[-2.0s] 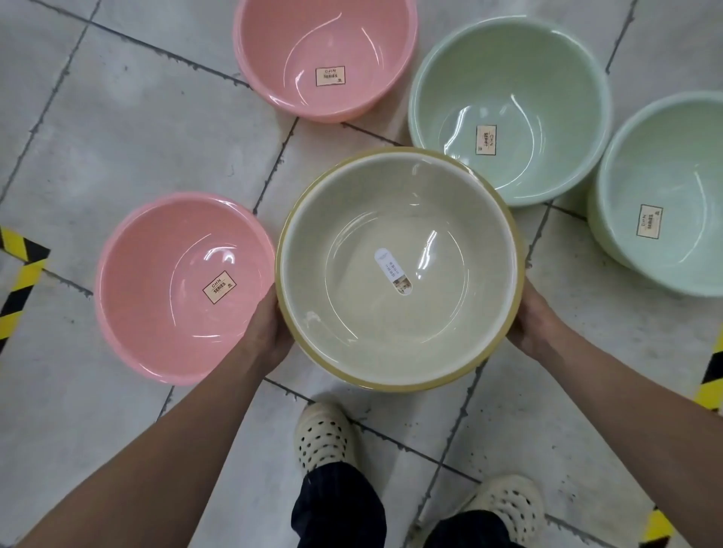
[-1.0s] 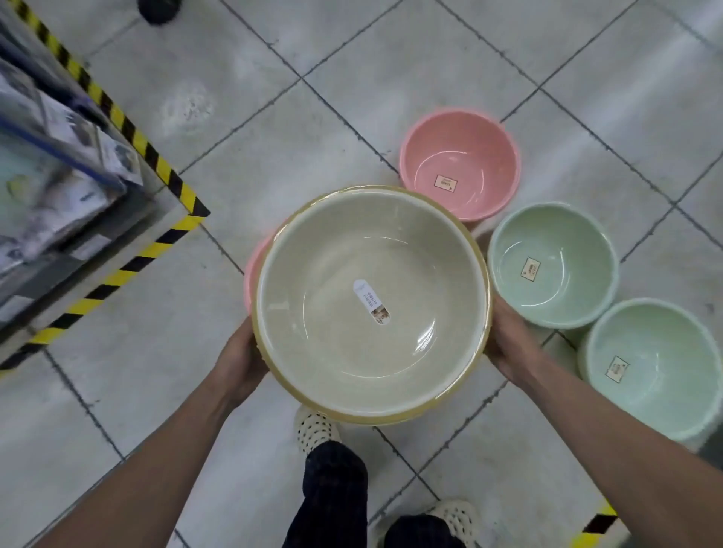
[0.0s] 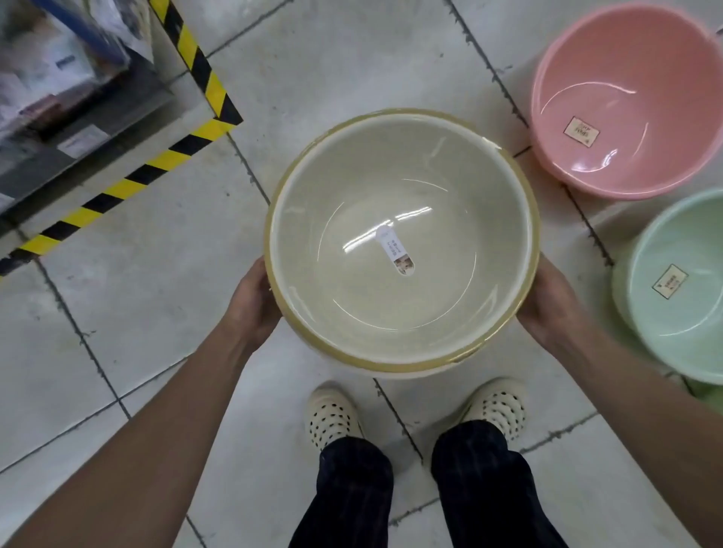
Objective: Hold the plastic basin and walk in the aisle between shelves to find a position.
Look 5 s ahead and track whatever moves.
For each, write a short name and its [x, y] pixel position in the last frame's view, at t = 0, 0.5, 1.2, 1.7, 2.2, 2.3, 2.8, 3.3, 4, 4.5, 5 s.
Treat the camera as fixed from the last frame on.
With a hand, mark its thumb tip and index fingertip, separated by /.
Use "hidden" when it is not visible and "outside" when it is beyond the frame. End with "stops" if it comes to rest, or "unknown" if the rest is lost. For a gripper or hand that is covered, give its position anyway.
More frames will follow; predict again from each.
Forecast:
stack of beige basins with yellow rims: [402, 242] [401, 226] [407, 259] [453, 241] outside outside outside outside [685, 66] outside outside
left hand: [283, 258]/[298, 259] [284, 245]/[296, 246] [314, 262]/[330, 261] [338, 233]/[347, 235] [579, 15]/[557, 68] outside/[613, 14] outside outside outside/[627, 9] outside outside
right hand: [507, 248]/[495, 251] [505, 226]/[487, 231] [488, 254]/[470, 252] [554, 249]/[538, 253] outside outside outside outside outside outside outside

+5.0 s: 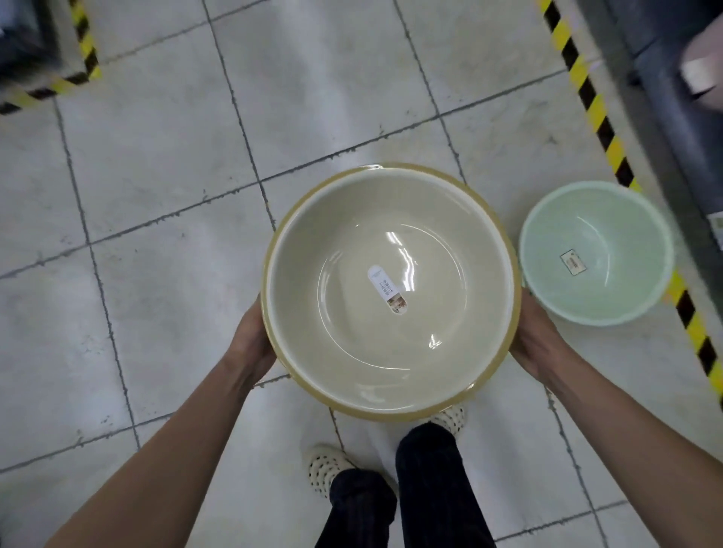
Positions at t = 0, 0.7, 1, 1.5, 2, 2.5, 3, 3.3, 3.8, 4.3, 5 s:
stack of beige basins with yellow rims: [391, 290] [469, 287] [464, 293] [458, 301] [483, 302] [652, 272] [692, 234] [664, 240] [632, 246] [634, 240] [719, 152]
left hand: [290, 298]/[303, 293] [383, 258]/[388, 266] [386, 264]/[392, 270] [388, 271]/[400, 274] [402, 252]/[406, 263] [552, 191]/[526, 214] [607, 155]/[583, 177] [604, 166]/[584, 181] [574, 188]/[576, 201] [581, 191]/[597, 202] [625, 87]/[675, 94]
right hand: [488, 281]/[473, 287] [543, 304]/[527, 300] [529, 313]/[517, 310] [514, 324]/[507, 321] [543, 344]/[540, 328] outside outside [721, 298]/[699, 285] [677, 301]/[671, 285] [684, 291]/[677, 281] outside

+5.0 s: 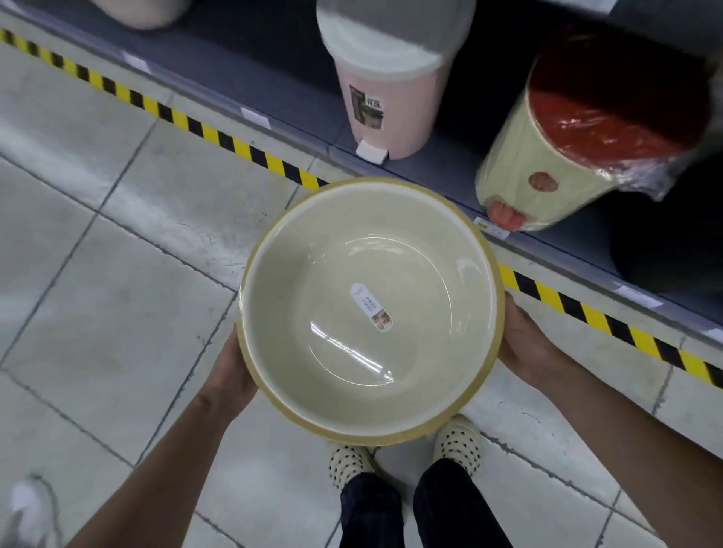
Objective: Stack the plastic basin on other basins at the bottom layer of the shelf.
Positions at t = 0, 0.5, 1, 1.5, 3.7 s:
stack of beige basins with yellow rims: [372, 311] [225, 272] [1, 116] outside outside
left hand: [267, 323]/[296, 317] [38, 317]/[82, 305] outside outside outside
right hand: [484, 286]/[458, 293] [383, 194]/[373, 232] outside/[132, 57] outside/[87, 10] outside/[273, 22]

